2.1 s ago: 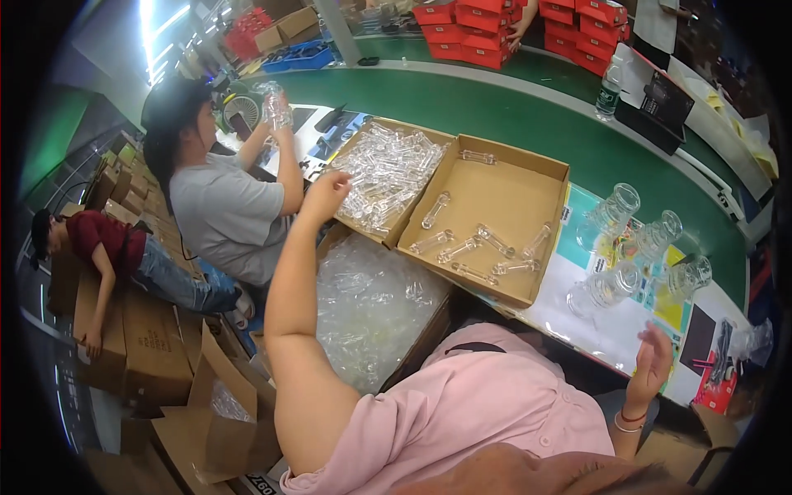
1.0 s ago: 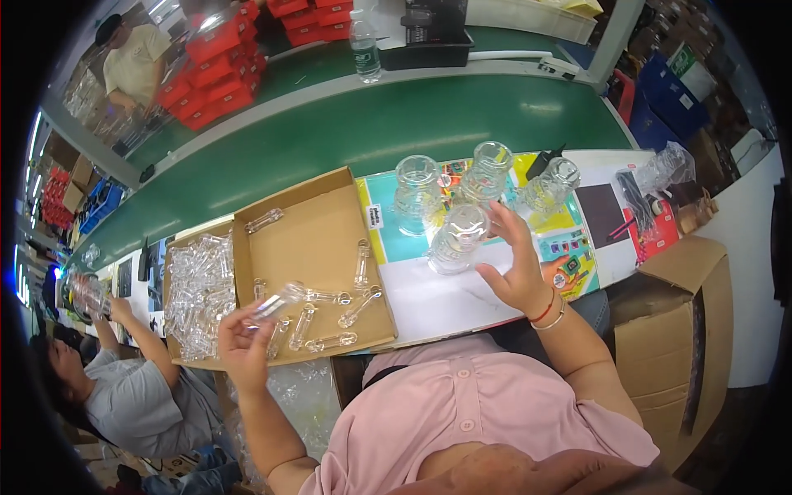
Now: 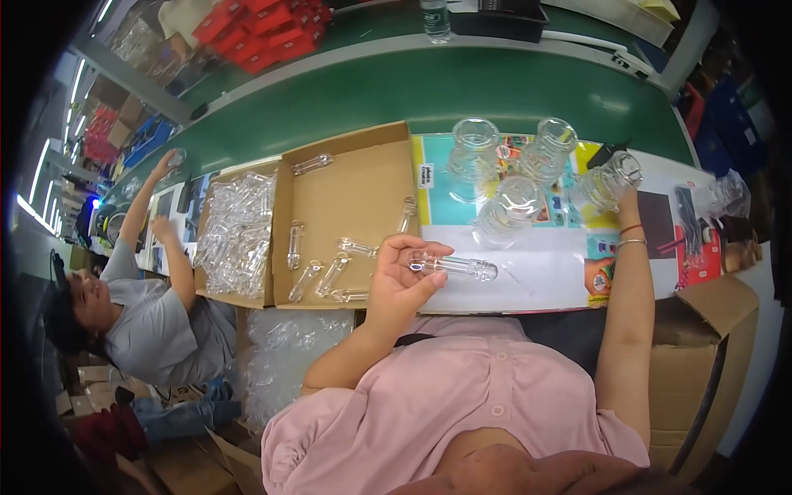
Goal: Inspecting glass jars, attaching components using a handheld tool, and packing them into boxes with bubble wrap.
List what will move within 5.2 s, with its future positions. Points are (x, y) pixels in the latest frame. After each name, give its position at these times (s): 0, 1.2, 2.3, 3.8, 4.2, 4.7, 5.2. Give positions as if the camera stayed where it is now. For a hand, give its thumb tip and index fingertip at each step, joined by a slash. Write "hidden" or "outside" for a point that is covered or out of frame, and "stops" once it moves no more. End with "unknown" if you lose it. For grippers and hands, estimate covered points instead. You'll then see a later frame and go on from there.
black squeeze glue bottle: (606, 157) (602, 277) (573, 341) (396, 257) (444, 273) (471, 301) (571, 318)
clear rod-shaped handle: (453, 265) (459, 295) (504, 305) (427, 259) (424, 265) (437, 288) (481, 277)
left hand: (443, 276)/(423, 242) (444, 305)/(451, 285) (486, 331)/(476, 303) (422, 291)/(408, 268) (420, 295)/(404, 276) (433, 315)/(422, 296) (472, 306)/(460, 285)
right hand: (599, 180)/(607, 164) (627, 305)/(626, 254) (556, 355)/(593, 307) (515, 293)/(497, 240) (527, 292)/(526, 233) (550, 306)/(540, 237) (573, 309)/(584, 251)

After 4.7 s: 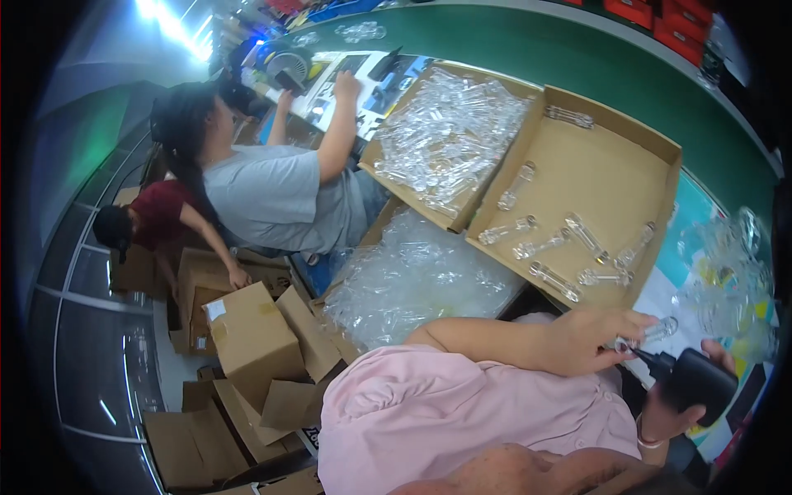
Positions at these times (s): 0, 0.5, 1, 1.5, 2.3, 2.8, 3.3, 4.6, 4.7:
black squeeze glue bottle: (693, 382) (716, 423) (707, 458) (705, 461) outside outside (658, 494) (713, 430) (713, 430)
clear rod-shaped handle: (646, 335) (683, 355) (688, 381) (683, 383) (679, 380) (664, 395) (663, 392) (658, 342) (653, 331)
left hand: (620, 354)/(635, 335) (657, 372)/(672, 351) (657, 395)/(676, 381) (651, 395)/(671, 386) (651, 386)/(676, 378) (652, 414)/(678, 360) (652, 407)/(668, 365) (644, 346)/(664, 328) (645, 332)/(662, 309)
right hand: (705, 416)/(723, 349) (718, 431)/(746, 391) unknown

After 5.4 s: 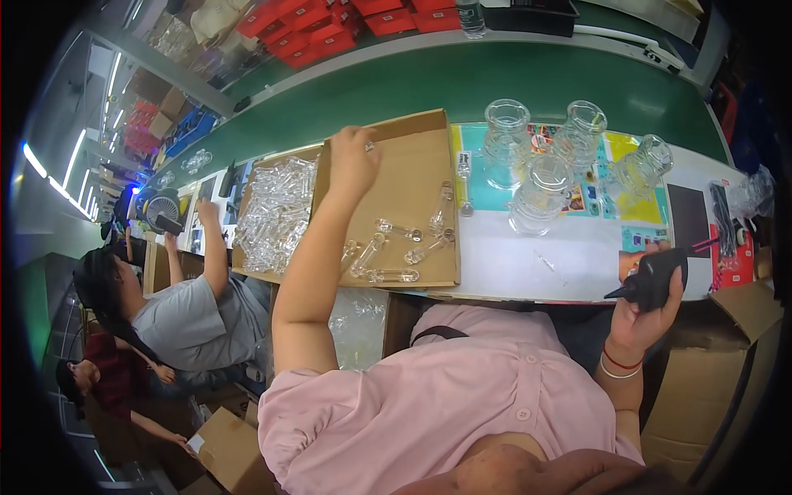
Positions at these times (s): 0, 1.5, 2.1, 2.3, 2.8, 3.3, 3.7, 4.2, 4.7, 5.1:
black squeeze glue bottle: (653, 278) (630, 339) (635, 323) (636, 318) (610, 363) (618, 365) (595, 368) (602, 358) (674, 249) (699, 193)
clear rod-shaped handle: (369, 147) (572, 282) (573, 282) (575, 281) (564, 275) (557, 302) (574, 296) (558, 263) (559, 274) (550, 276)
left hand: (382, 153)/(375, 133) (528, 307)/(521, 277) (528, 306)/(520, 280) (527, 305)/(522, 281) (524, 297)/(526, 277) (531, 318)/(523, 273) (529, 308)/(518, 272) (517, 285)/(518, 276) (522, 284)/(512, 251) (518, 276)/(520, 247)
right hand: (682, 272)/(668, 241) (613, 358)/(657, 298) (629, 339)/(648, 279) (634, 328)/(634, 279) (579, 380)/(636, 351) (588, 389)/(645, 355) (575, 384)/(623, 377) (584, 378)/(632, 359) (711, 262)/(692, 218) (705, 198)/(706, 201)

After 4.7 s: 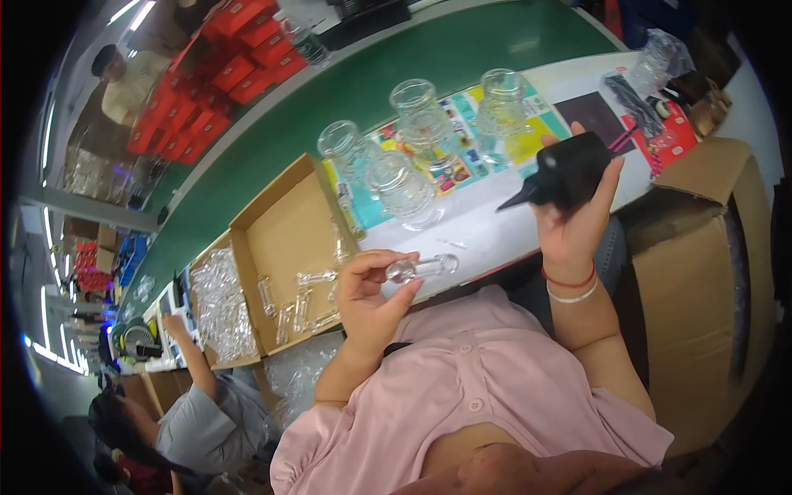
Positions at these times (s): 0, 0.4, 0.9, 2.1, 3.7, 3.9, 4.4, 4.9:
black squeeze glue bottle: (569, 171) (595, 97) (537, 82) stops
clear ribbed jar: (403, 189) (403, 189) (403, 189) (411, 224) (383, 291) (344, 273) (339, 294) (302, 321)
clear rod-shaped handle: (422, 267) (424, 269) (420, 267) (499, 216) hidden hidden hidden (396, 233)
left hand: (420, 282)/(391, 259) (422, 274)/(409, 249) (419, 263)/(404, 240) (446, 268)/(393, 217) (414, 354)/(387, 277) (335, 331)/(332, 274) (313, 313)/(319, 271) (297, 343)/(306, 304)
right hand: (623, 160)/(580, 127) (603, 98)/(608, 100) (554, 82)/(571, 74) (512, 203)/(495, 173) (407, 244)/(361, 235) (361, 260)/(351, 240) (384, 220)/(368, 202) (430, 250)/(408, 240)

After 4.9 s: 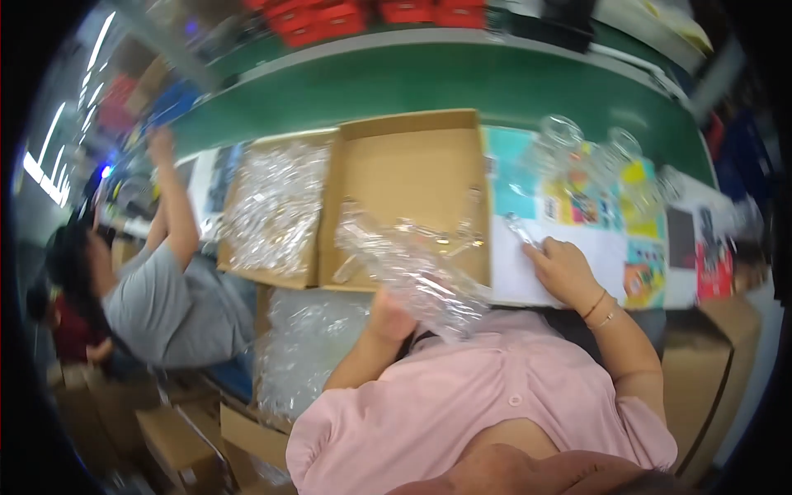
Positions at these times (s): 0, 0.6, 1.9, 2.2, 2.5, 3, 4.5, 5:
clear ribbed jar: (412, 272) (495, 289) (575, 344) (578, 415) (583, 408) (614, 299) (432, 61) (429, 66)
clear rod-shaped handle: (521, 233) (568, 249) (613, 350) (619, 345) (624, 340) (634, 330) (441, 75) (401, 74)
left hand: (392, 293)/(414, 254) (480, 318)/(459, 255) (530, 360)/(546, 297) (511, 394)/(550, 375) (524, 388)/(561, 360) (545, 321)/(543, 265) (416, 75)/(396, 60) (484, 154)/(482, 130)
right hand: (541, 264)/(529, 245) (532, 249)/(541, 225) (627, 340)/(603, 288) (570, 429)/(548, 390) (569, 422)/(547, 374) (604, 255)/(558, 247) (564, 279)/(565, 270) (572, 274)/(569, 269)

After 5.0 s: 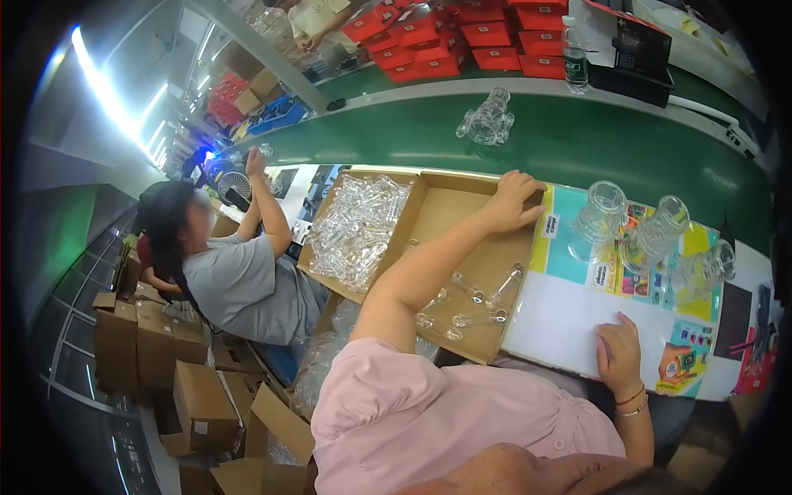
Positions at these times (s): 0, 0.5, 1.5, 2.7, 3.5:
black squeeze glue bottle: (726, 238) (726, 238) (726, 238) (726, 332) (658, 415)
clear rod-shaped handle: hidden hidden (531, 310) (579, 303) (595, 358)
left hand: (541, 210)/(542, 185) (382, 242)/(377, 229) (510, 322)/(503, 299) (556, 317)/(563, 293) (567, 374)/(585, 349)
right hand: (603, 340)/(601, 334) (602, 341)/(600, 334) (728, 275)/(741, 271) (730, 359)/(738, 327) (668, 425)/(692, 377)

